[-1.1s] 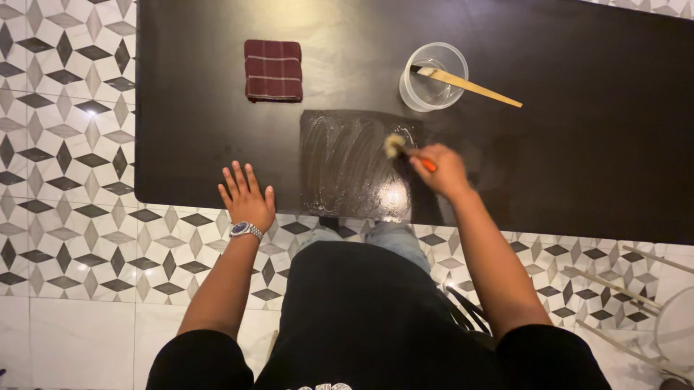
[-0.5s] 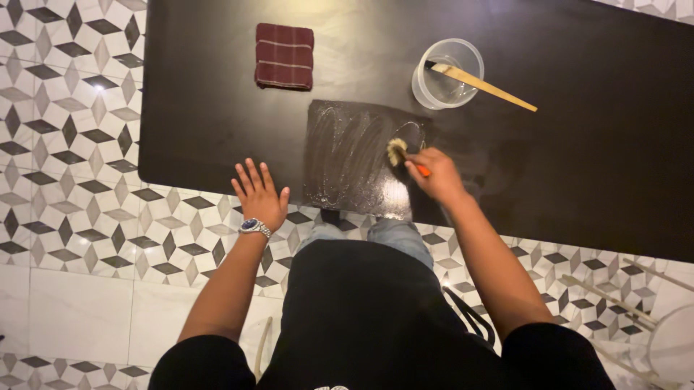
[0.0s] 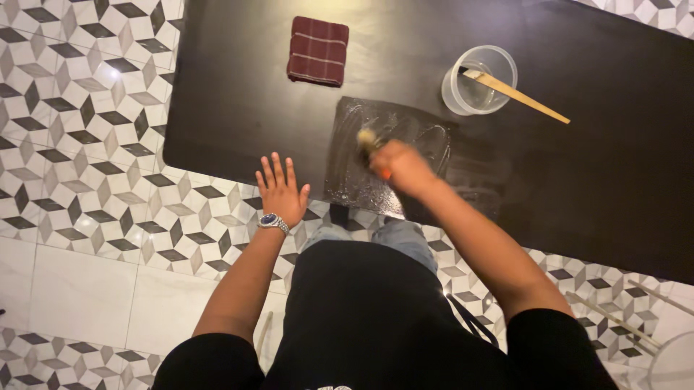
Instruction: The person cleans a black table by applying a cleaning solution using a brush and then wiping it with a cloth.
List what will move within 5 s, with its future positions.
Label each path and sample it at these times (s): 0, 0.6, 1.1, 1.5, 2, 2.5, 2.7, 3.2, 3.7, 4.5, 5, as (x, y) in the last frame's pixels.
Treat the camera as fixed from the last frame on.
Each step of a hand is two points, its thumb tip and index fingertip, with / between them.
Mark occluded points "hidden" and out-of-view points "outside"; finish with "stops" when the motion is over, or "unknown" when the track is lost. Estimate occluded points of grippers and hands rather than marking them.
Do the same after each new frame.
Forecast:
scrub brush with orange and black handle: (376, 155) (358, 192) (383, 181) (413, 178) (448, 177) (436, 200) (446, 164) (453, 159) (382, 171) (380, 157) (406, 189)
right hand: (376, 162)/(375, 151) (360, 197)/(364, 192) (386, 196)/(383, 190) (416, 186)/(410, 178) (447, 191)/(444, 184) (438, 211)/(435, 205) (445, 177)/(444, 169) (449, 173)/(448, 162) (391, 179)/(387, 174) (384, 164)/(384, 154) (414, 193)/(409, 186)

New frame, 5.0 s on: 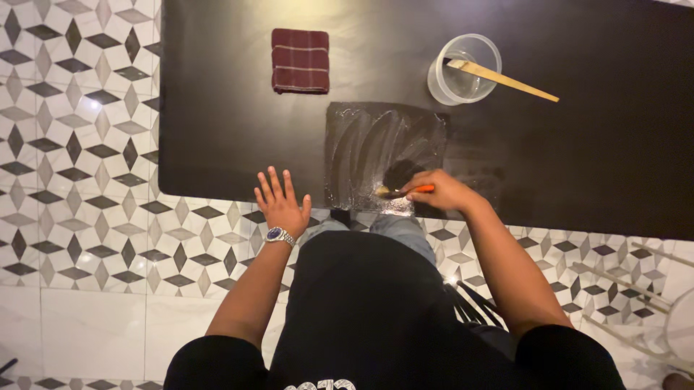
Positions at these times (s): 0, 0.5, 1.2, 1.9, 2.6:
scrub brush with orange and black handle: (404, 191) (456, 173) (440, 171) (364, 170) (362, 194)
right hand: (413, 193)/(406, 187) (457, 172)/(454, 170) (441, 176)/(440, 170) (367, 183)/(361, 174) (364, 207)/(363, 199)

